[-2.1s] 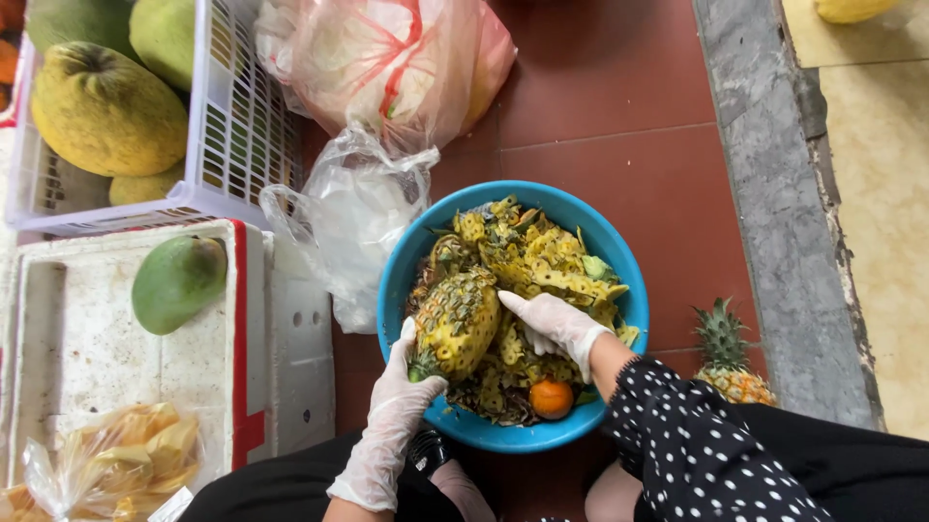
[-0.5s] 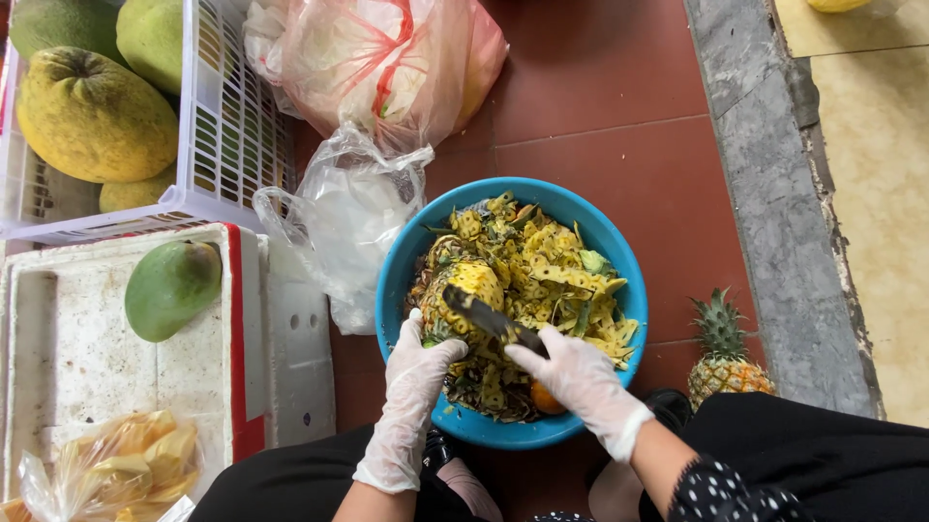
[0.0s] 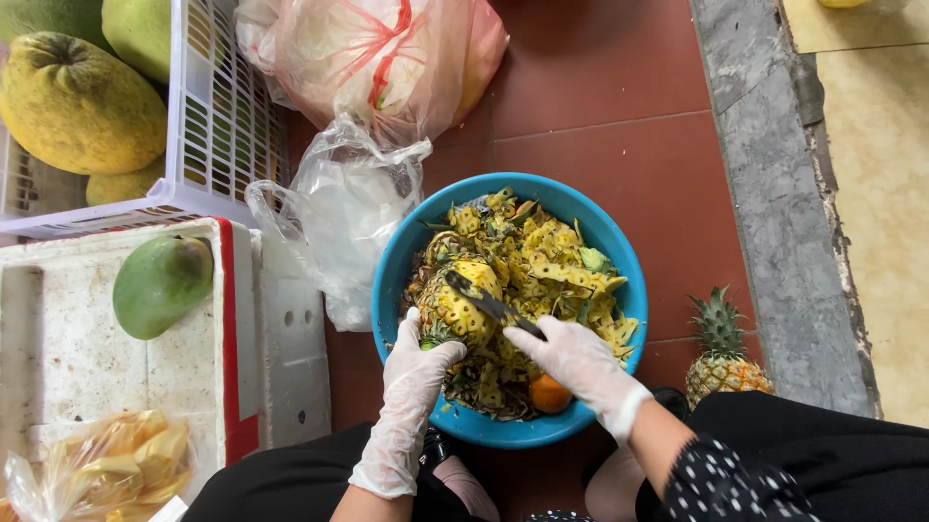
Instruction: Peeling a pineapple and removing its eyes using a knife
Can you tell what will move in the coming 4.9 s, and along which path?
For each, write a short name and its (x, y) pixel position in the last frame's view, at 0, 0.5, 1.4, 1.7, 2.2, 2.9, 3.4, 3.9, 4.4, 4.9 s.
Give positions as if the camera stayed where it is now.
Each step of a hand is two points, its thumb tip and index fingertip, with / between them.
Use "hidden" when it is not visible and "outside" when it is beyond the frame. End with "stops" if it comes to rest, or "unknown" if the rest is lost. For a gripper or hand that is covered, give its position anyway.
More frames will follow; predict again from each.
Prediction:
partly peeled pineapple: (460, 303) (458, 308) (445, 311) (449, 306) (455, 296) (468, 287) stops
dark-bladed knife with wooden handle: (498, 309) (497, 291) (550, 328) (564, 311) (556, 308) (525, 337) (521, 326) (517, 318) (519, 324) (510, 295)
left hand: (464, 343)/(419, 309) (462, 344)/(418, 308) (427, 367)/(397, 328) (444, 341)/(398, 310) (462, 335)/(400, 271) (474, 317)/(417, 281) (465, 325)/(419, 280) (473, 331)/(419, 282) (472, 337)/(421, 285) (467, 337)/(421, 289)
right hand: (531, 350)/(510, 329) (500, 305)/(535, 338) (537, 289)/(535, 354) (566, 294)/(556, 353) (563, 306)/(554, 354) (536, 363)/(571, 357) (526, 351)/(563, 346) (510, 332)/(549, 340) (528, 348)/(556, 359) (508, 306)/(544, 326)

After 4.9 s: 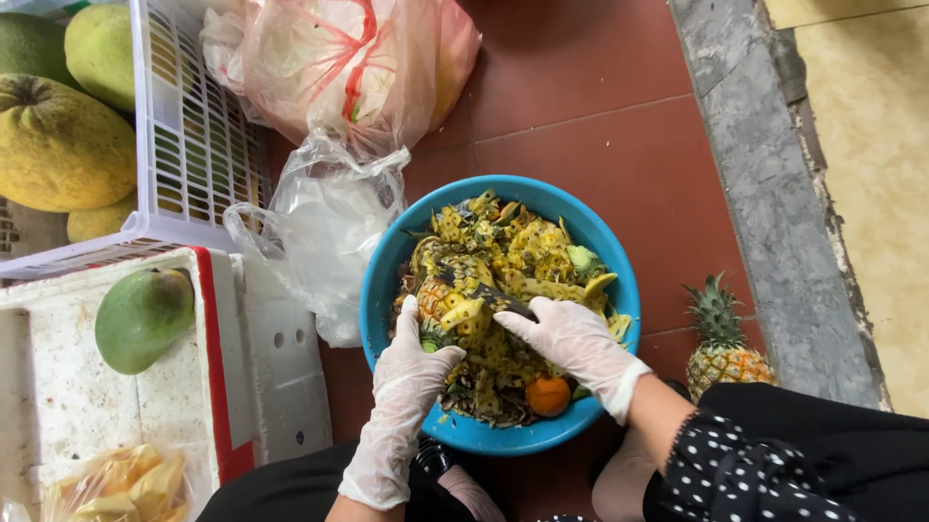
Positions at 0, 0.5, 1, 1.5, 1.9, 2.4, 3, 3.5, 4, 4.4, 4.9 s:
partly peeled pineapple: (454, 297) (452, 307) (446, 310) (448, 303) (450, 298) (453, 300) (448, 302) (444, 308) (438, 315) (437, 321) (452, 311)
dark-bladed knife with wooden handle: (501, 300) (501, 293) (537, 300) (505, 360) (503, 353) (513, 304) (474, 298) (479, 287) (486, 281) (543, 328) (509, 364)
left hand: (458, 347)/(410, 300) (447, 368)/(404, 304) (433, 355)/(385, 323) (451, 344)/(409, 301) (443, 339)/(420, 302) (451, 332)/(409, 301) (449, 335)/(407, 307) (443, 354)/(399, 314) (429, 368)/(392, 325) (422, 358)/(415, 342) (456, 362)/(386, 315)
right hand: (499, 312)/(538, 330) (515, 306)/(543, 329) (540, 273)/(534, 339) (520, 390)/(547, 384) (518, 378)/(545, 366) (518, 306)/(530, 348) (480, 316)/(514, 337) (488, 301)/(517, 328) (496, 288)/(516, 341) (536, 291)/(529, 363) (523, 398)/(553, 393)

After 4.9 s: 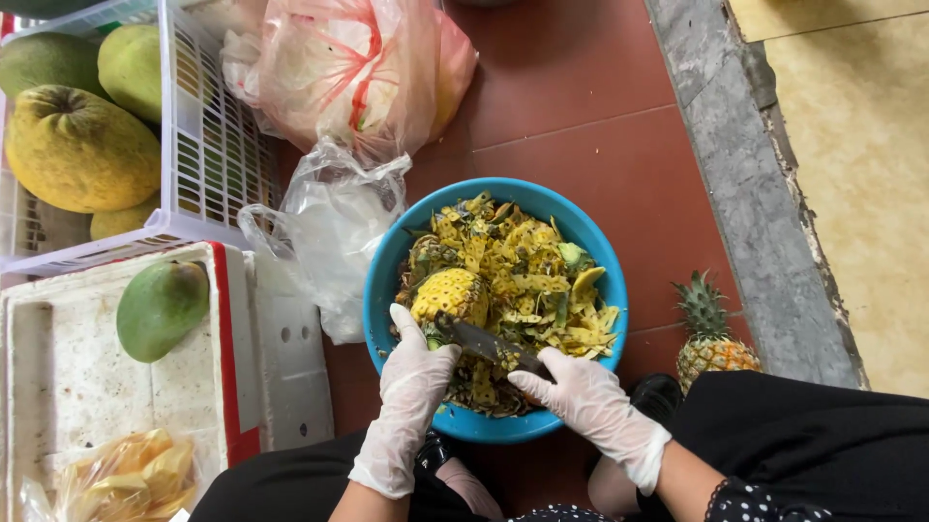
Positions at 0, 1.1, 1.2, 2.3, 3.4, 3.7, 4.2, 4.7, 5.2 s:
partly peeled pineapple: (449, 302) (445, 316) (444, 319) (437, 319) (451, 309) (451, 309) (447, 314) (442, 321) (438, 319)
dark-bladed knife with wooden handle: (502, 351) (479, 303) (482, 303) (529, 320) (501, 306) (499, 324) (492, 302) (485, 292) (481, 290)
left hand: (452, 349)/(387, 307) (448, 364)/(390, 323) (445, 369)/(388, 323) (425, 368)/(392, 334) (455, 355)/(398, 327) (456, 359)/(397, 326) (449, 364)/(396, 329) (438, 379)/(396, 333) (429, 382)/(395, 331)
right hand: (516, 382)/(545, 379) (488, 314)/(517, 341) (492, 319)/(519, 347) (525, 288)/(521, 356) (513, 324)/(542, 357) (533, 363)/(506, 344) (517, 335)/(501, 321) (499, 302)/(525, 349) (493, 299)/(521, 349)

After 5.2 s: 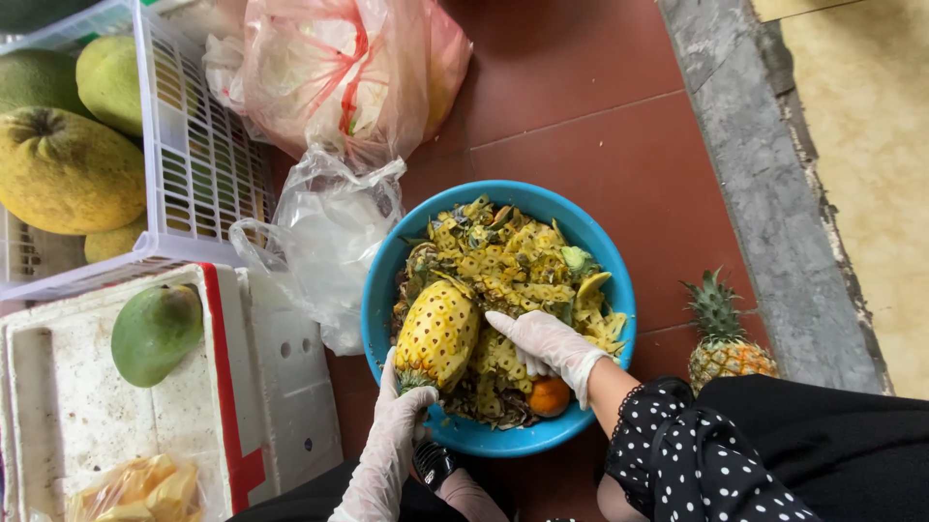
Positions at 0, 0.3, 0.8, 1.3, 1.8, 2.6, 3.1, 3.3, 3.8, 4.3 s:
partly peeled pineapple: (437, 335) (443, 336) (448, 333) (447, 339) (446, 341) (450, 341) (456, 332) stops
dark-bladed knife with wooden handle: (479, 304) (486, 301) (521, 332) (492, 314) (492, 305) (528, 306) (619, 351) (605, 340) (736, 369) (597, 322)
left hand: (429, 401)/(394, 347) (430, 398)/(399, 347) (444, 393)/(390, 349) (441, 399)/(392, 351) (435, 407)/(391, 350) (441, 404)/(393, 349) (462, 369)/(397, 359) (445, 365)/(449, 373) (465, 371)/(463, 371) (466, 369)/(461, 368)
right hand: (492, 314)/(522, 365) (497, 308)/(522, 357) (535, 338)/(564, 381) (494, 327)/(528, 355) (502, 306)/(523, 364) (531, 295)/(532, 349) (628, 360)/(635, 385) (624, 345)/(632, 367) (763, 374)/(776, 400) (659, 335)/(615, 308)

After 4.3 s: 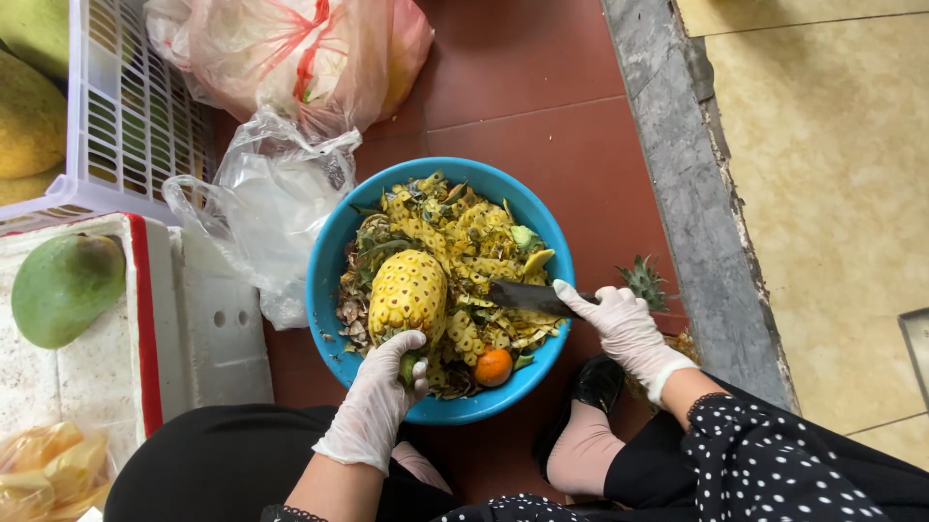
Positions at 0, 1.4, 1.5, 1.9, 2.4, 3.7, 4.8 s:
partly peeled pineapple: (408, 300) (381, 286) (386, 289) (384, 282) (360, 273) (466, 282) (461, 288)
dark-bladed knife with wooden handle: (541, 299) (567, 348) (559, 351) (510, 325) (522, 301) (488, 310) (511, 336)
left hand: (415, 337)/(411, 337) (391, 350)/(369, 341) (396, 354)/(372, 344) (397, 350)/(373, 339) (372, 345)/(361, 325) (460, 340)/(396, 295) (451, 347)/(399, 300)
right hand: (595, 312)/(558, 285) (620, 393)/(583, 343) (602, 403)/(575, 346) (530, 375)/(515, 329) (528, 346)/(521, 295) (499, 342)/(530, 344) (519, 367)/(547, 361)

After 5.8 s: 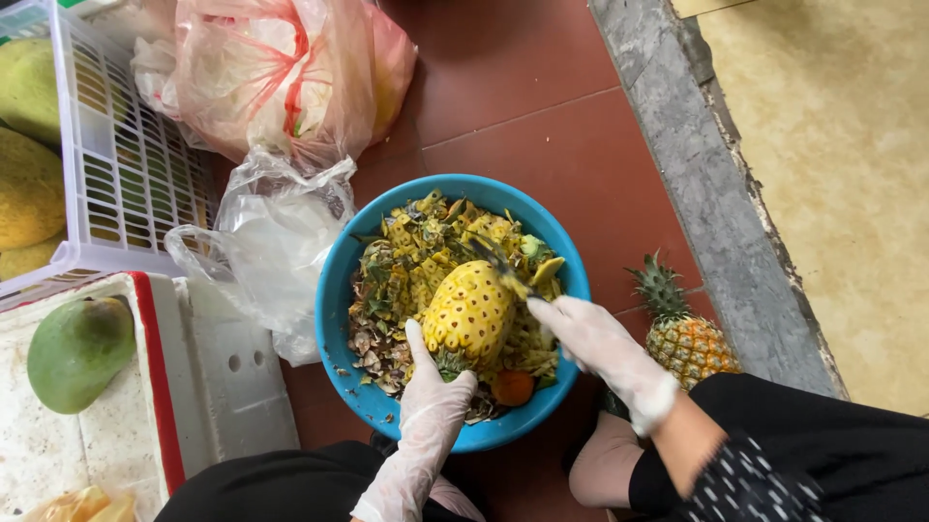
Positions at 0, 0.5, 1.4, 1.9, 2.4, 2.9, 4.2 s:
partly peeled pineapple: (467, 316) (470, 317) (475, 308) (475, 313) (474, 315) (476, 317) (481, 303)
dark-bladed knife with wooden handle: (514, 281) (514, 296) (529, 352) (536, 288) (531, 284) (523, 284) (535, 366)
left hand: (466, 378)/(403, 326) (462, 387)/(404, 324) (472, 370)/(418, 331) (473, 373)/(418, 332) (472, 378)/(415, 331) (470, 378)/(421, 330) (475, 354)/(463, 338)
right hand: (539, 304)/(551, 340) (525, 321)/(549, 336) (551, 388)/(577, 381) (545, 314)/(563, 322) (535, 304)/(566, 319) (542, 307)/(563, 342) (550, 398)/(583, 383)

